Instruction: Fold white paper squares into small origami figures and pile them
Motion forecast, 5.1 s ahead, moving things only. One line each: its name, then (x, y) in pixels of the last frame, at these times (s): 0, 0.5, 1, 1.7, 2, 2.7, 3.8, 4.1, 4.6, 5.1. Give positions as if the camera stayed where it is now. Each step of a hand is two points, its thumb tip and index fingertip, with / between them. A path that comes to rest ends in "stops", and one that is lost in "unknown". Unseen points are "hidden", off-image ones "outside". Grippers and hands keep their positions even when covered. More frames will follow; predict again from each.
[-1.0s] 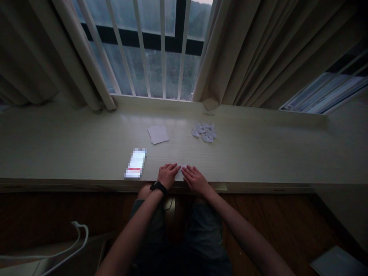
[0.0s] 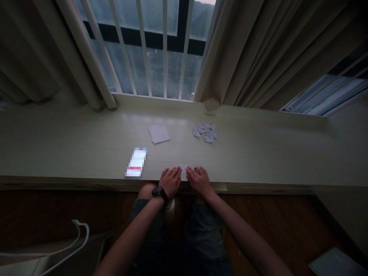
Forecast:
left hand: (180, 178)/(184, 169) (178, 178)/(183, 170) (171, 182)/(175, 174) (174, 181)/(178, 173) (176, 181)/(179, 173) (177, 180)/(181, 172) (173, 179)/(178, 172) (170, 180)/(176, 172) (172, 175)/(179, 172) (179, 180)/(180, 171)
right hand: (189, 177)/(186, 169) (184, 178)/(181, 170) (185, 177)/(182, 170) (185, 178)/(183, 170) (191, 171)/(190, 166) (184, 169)/(184, 169) (181, 172)/(181, 172) (180, 173)/(180, 173) (178, 175)/(176, 174) (194, 172)/(193, 176)

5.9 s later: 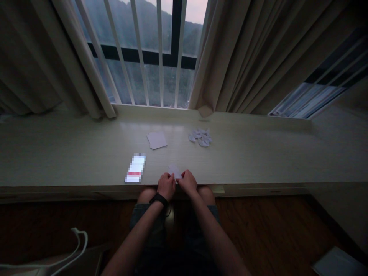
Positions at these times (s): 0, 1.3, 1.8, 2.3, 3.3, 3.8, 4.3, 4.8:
left hand: (174, 180)/(175, 176) (174, 171)/(174, 169) (175, 171)/(175, 168) (179, 173)/(180, 171) (180, 173)/(180, 174) stops
right hand: (178, 178)/(183, 175) (185, 172)/(184, 171) (186, 170)/(184, 170) (186, 171)/(186, 172) (187, 168)/(189, 170) (187, 169)/(191, 169) (182, 173)/(186, 168) (181, 169)/(181, 170)

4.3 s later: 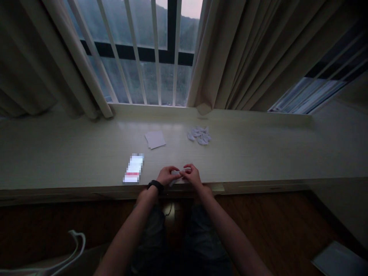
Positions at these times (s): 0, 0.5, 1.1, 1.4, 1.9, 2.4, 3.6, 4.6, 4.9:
left hand: (181, 176)/(179, 170) (180, 175)/(178, 173) (179, 175)/(177, 173) (179, 175)/(178, 174) (178, 171)/(177, 171) (177, 169)/(176, 170) (177, 173)/(176, 171) (176, 171)/(175, 169) (178, 175)/(176, 170)
right hand: (181, 172)/(185, 167) (179, 168)/(180, 169) (180, 169)/(181, 170) (179, 168)/(181, 171) (178, 170)/(179, 173) (176, 174)/(177, 178) (177, 176)/(178, 179) stops

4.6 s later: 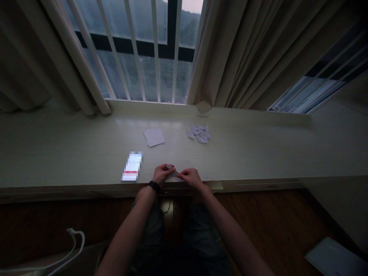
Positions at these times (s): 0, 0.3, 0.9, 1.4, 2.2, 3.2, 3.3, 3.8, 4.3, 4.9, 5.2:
left hand: (175, 170)/(174, 167) (177, 174)/(175, 168) (174, 169)/(172, 167) (174, 170)/(172, 171) (175, 171)/(173, 172) (175, 173)/(175, 174) (174, 174)/(174, 176) (176, 169)/(174, 168) stops
right hand: (178, 175)/(178, 176) (178, 176)/(180, 177) (179, 171)/(179, 170) (184, 170)/(184, 172) (183, 174)/(182, 175) (185, 171)/(185, 173) (185, 171)/(186, 173) (188, 167)/(187, 172) (189, 168)/(187, 171) (181, 171)/(180, 170) (181, 171)/(178, 171)

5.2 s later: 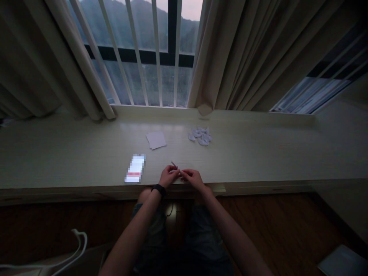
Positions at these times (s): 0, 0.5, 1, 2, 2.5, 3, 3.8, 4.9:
left hand: (181, 170)/(177, 170) (182, 175)/(179, 172) (184, 177)/(179, 170) (178, 171)/(180, 168) (180, 172)/(178, 170) (179, 172)/(178, 173) (179, 174)/(176, 171) (176, 171)/(176, 173)

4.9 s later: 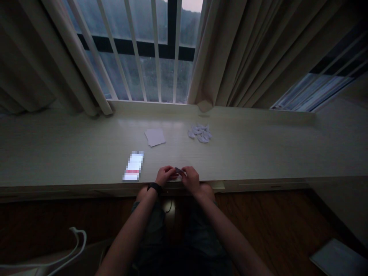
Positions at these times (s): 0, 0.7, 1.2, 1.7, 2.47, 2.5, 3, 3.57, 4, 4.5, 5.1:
left hand: (176, 169)/(175, 171) (179, 172)/(179, 173) (178, 173)/(177, 175) (179, 172)/(179, 173) (177, 169)/(175, 169) (177, 168)/(175, 169) (176, 170)/(174, 167) (179, 177)/(176, 168) (179, 177)/(177, 175) (178, 170)/(177, 174) (175, 170)/(174, 166)
right hand: (182, 172)/(181, 172) (185, 176)/(181, 174) (185, 176)/(180, 174) (184, 176)/(179, 173) (178, 172)/(181, 164) (178, 173)/(181, 164) (179, 173)/(181, 164) (181, 170)/(183, 173) (182, 169)/(184, 171) (179, 169)/(180, 172) (180, 172)/(180, 169)

